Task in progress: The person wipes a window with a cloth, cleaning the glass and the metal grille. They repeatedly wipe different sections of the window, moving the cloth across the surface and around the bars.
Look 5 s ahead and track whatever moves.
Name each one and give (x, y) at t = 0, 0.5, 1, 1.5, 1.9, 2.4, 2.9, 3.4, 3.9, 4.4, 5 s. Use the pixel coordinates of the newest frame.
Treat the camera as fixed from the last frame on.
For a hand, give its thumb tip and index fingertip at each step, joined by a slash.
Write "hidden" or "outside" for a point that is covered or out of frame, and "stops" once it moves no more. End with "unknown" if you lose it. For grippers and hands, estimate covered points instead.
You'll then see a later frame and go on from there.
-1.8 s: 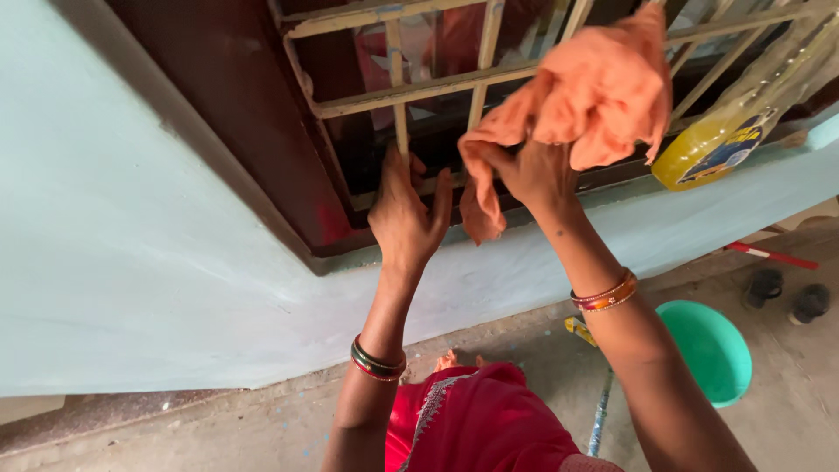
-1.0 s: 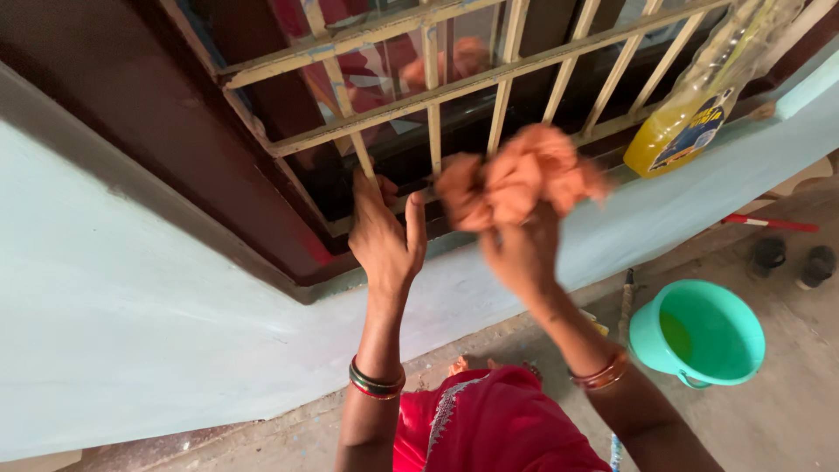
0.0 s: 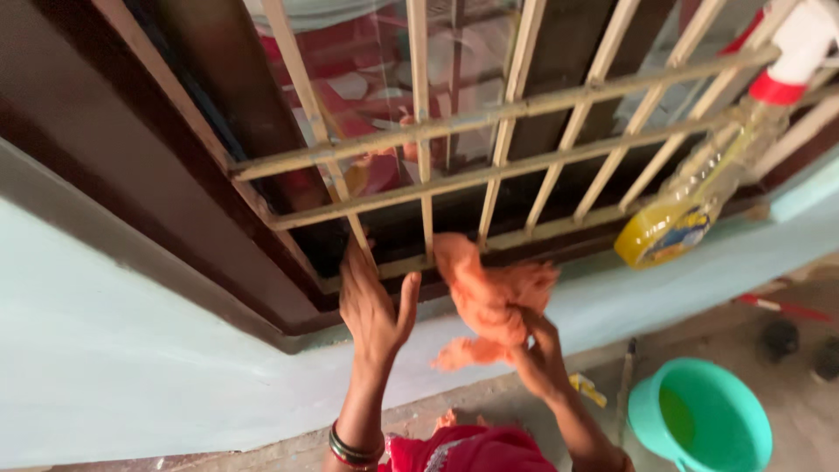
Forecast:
orange cloth: (490, 299) (431, 367) (374, 320) (480, 278) (391, 312) (457, 288) (165, 216) (194, 213) (338, 319) (446, 195) (577, 340)
left hand: (413, 276)/(362, 241) (496, 353)/(467, 324) (473, 306)/(445, 289) (479, 296)/(468, 270) (413, 323)/(383, 294) (464, 307)/(456, 287) (245, 246)/(213, 233) (254, 241)/(246, 213) (366, 351)/(360, 316) (467, 243)/(475, 224) (594, 374)/(564, 325)
right hand: (508, 330)/(503, 311) (464, 394)/(447, 363) (532, 264)/(540, 240) (530, 265)/(536, 246) (534, 262)/(538, 247) (537, 259)/(539, 243) (527, 251)/(530, 236) (526, 252)/(524, 237) (525, 252)/(524, 240) (527, 281)/(523, 277) (588, 347)/(600, 328)

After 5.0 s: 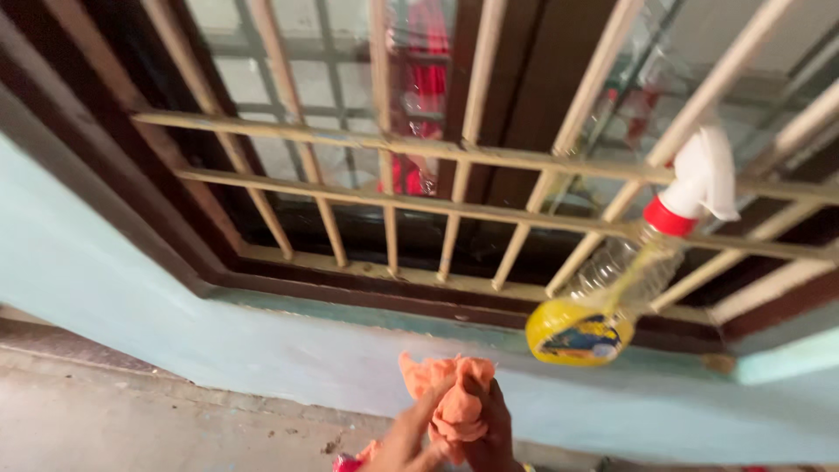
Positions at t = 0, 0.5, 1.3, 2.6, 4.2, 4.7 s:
orange cloth: (450, 393) (801, 298) (698, 317) (799, 309) (663, 160) (564, 149)
left hand: (456, 436)/(457, 377) (498, 292)/(485, 246) (482, 299)/(497, 269) (523, 305)/(505, 255) (520, 324)/(507, 272) (553, 355)/(555, 325)
right hand: (450, 402)/(460, 385) (722, 294)/(767, 284) (682, 342)/(686, 322) (767, 323)/(770, 308) (518, 117)/(514, 95) (506, 179)/(512, 141)

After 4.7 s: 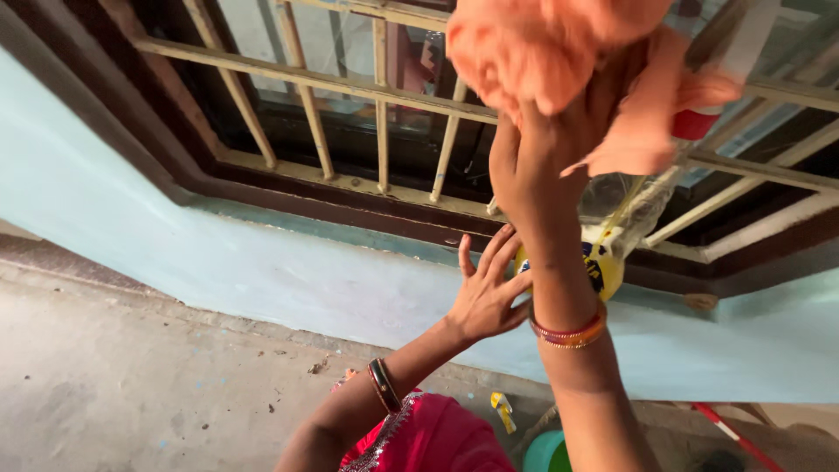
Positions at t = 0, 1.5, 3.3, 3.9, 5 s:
orange cloth: (583, 66) (383, 347) (284, 97) (327, 183) (280, 154)
left hand: (534, 301)/(541, 272) (348, 338)/(340, 307) (272, 111)/(262, 82) (298, 205)/(301, 196) (268, 209)/(267, 184)
right hand: (514, 98)/(526, 51) (415, 366)/(423, 334) (252, 90)/(259, 71) (322, 197)/(307, 176) (283, 176)/(284, 161)

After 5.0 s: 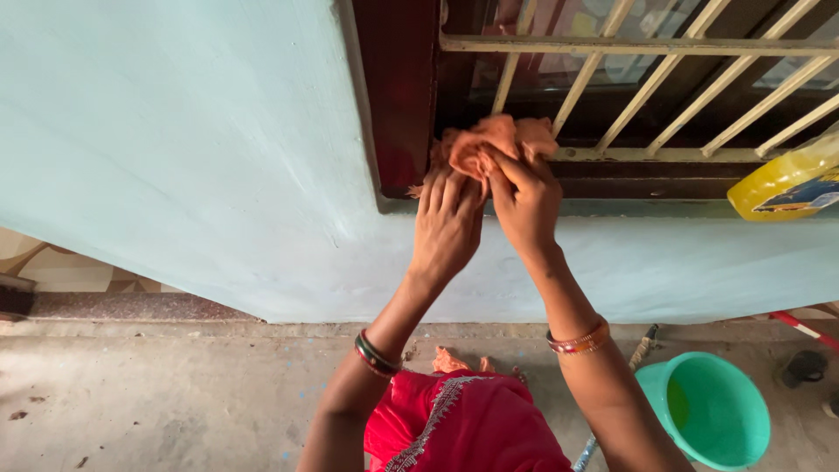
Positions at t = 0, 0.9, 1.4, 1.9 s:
orange cloth: (488, 147) (459, 153) (478, 261) (694, 256)
left hand: (480, 205)/(479, 179) (403, 257)/(389, 226) (467, 265)/(451, 242) (776, 193)/(710, 112)
right hand: (492, 168)/(491, 153) (453, 151)/(441, 130) (491, 249)/(476, 234) (710, 252)/(724, 219)

